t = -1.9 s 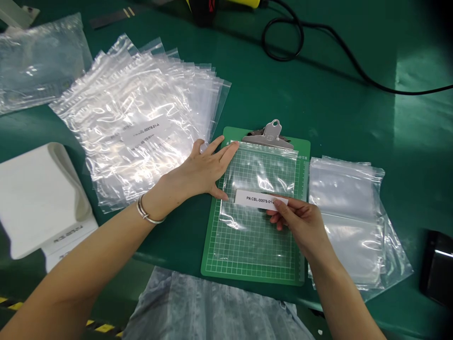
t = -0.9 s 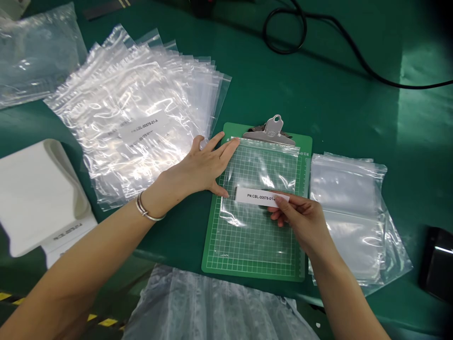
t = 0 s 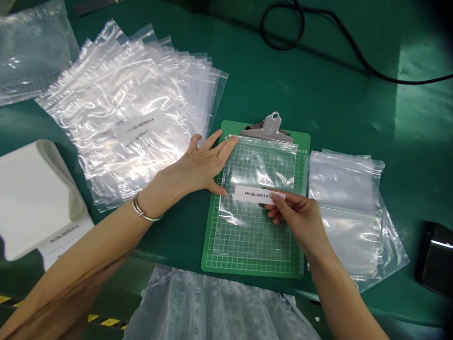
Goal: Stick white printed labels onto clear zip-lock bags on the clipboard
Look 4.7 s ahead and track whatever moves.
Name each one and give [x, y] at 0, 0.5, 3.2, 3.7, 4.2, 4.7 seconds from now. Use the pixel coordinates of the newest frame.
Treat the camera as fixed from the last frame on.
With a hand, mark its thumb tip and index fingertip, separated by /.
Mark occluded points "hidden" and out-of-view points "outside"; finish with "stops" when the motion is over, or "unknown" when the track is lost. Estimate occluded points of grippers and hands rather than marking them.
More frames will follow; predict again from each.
white printed label: [259, 195] [255, 195] hidden [136, 124] stops
clear zip-lock bag: [256, 197] [256, 197] [121, 143] [140, 133] stops
folded strip of white labels: [40, 205] [40, 205] [40, 205] [40, 205] [53, 245] [55, 258]
left hand: [231, 191]/[241, 138] [232, 194]/[251, 161] unknown

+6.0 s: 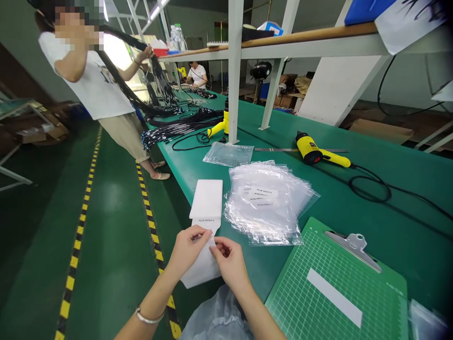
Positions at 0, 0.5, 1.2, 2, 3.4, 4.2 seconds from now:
folded strip of white labels: [205, 225] [205, 225] [212, 221] hidden [227, 203] [227, 203]
white printed label: [204, 247] [204, 248] [293, 318] outside [339, 337] [342, 336]
clear zip-lock bag: hidden hidden hidden outside [347, 297] [346, 287]
right hand: [211, 246]/[207, 241] [210, 247]/[207, 241] [241, 258]/[232, 243] outside outside outside

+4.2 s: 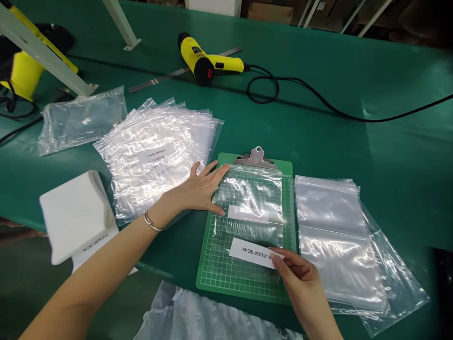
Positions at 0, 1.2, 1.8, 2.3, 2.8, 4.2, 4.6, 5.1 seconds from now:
white printed label: [255, 253] [266, 251] [252, 215] [251, 215] [250, 216] [255, 215] [252, 214] [248, 220]
clear zip-lock bag: [248, 217] [248, 218] [249, 218] [249, 218] [249, 218] [249, 218] [249, 218] [247, 229]
right hand: [272, 255]/[266, 250] [282, 251]/[280, 246] [263, 214]/[261, 211] [260, 214]/[258, 210] [260, 213]/[258, 210] [279, 209]/[281, 195] [251, 234]/[253, 210] [265, 240]/[272, 218]

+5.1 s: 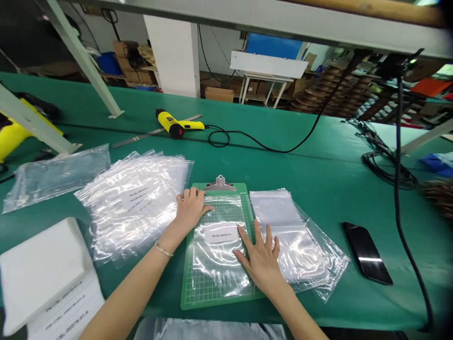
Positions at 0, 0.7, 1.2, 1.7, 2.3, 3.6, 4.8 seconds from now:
folded strip of white labels: [50, 281] [50, 281] [50, 281] [50, 281] [41, 321] [21, 287] [17, 294]
white printed label: [222, 234] [173, 192] [140, 188] [149, 202] stops
clear zip-lock bag: [221, 241] [175, 195] [137, 195] [147, 206] stops
left hand: [211, 205]/[207, 198] [132, 136]/[119, 131] [100, 150]/[94, 149] [41, 217]/[21, 209] [20, 332]/outside outside outside
right hand: [238, 249]/[238, 227] [197, 219]/[199, 221] [167, 221]/[176, 217] [181, 244]/[181, 239] [76, 337]/outside outside outside

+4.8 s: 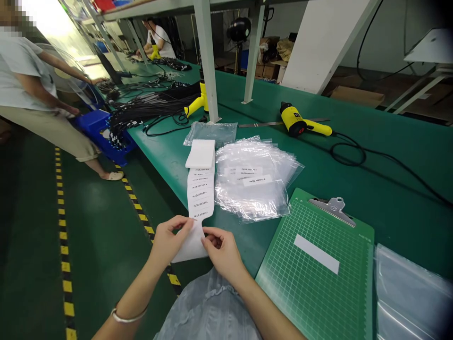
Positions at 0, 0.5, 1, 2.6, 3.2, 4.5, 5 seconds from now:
folded strip of white labels: [200, 191] [200, 185] [204, 193] hidden [235, 171] stops
white printed label: [191, 238] [178, 210] hidden outside outside [350, 265] [353, 267]
clear zip-lock bag: hidden hidden hidden outside [359, 287] [327, 256] [327, 256]
left hand: [191, 219]/[190, 222] [158, 199]/[161, 201] unknown
right hand: [202, 240]/[197, 235] [198, 235]/[209, 218] [215, 235]/[216, 217] outside outside [367, 279]/[355, 276] [370, 278]/[361, 276]

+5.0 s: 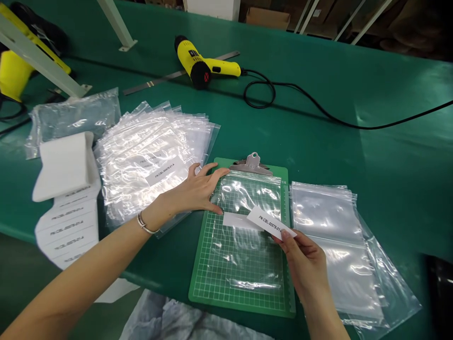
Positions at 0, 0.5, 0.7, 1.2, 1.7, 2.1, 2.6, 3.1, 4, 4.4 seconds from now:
white printed label: [271, 224] [271, 224] [271, 223] [272, 224] [292, 221] [324, 222] [295, 216] [280, 217] [280, 217] [267, 220]
left hand: [225, 215]/[230, 172] [223, 217]/[228, 172] [223, 221]/[229, 171] [222, 221]/[229, 171] [223, 221]/[230, 171] [220, 218]/[228, 171] [221, 217]/[228, 170] [219, 220]/[229, 175] [217, 226]/[229, 177] unknown
right hand: [282, 231]/[278, 228] [282, 232]/[279, 229] [281, 233]/[279, 229] [282, 232]/[283, 230] [299, 231]/[297, 231] [330, 235]/[330, 238] [303, 227]/[300, 228] [288, 225]/[286, 226] [287, 227]/[290, 227] [275, 226]/[276, 225]

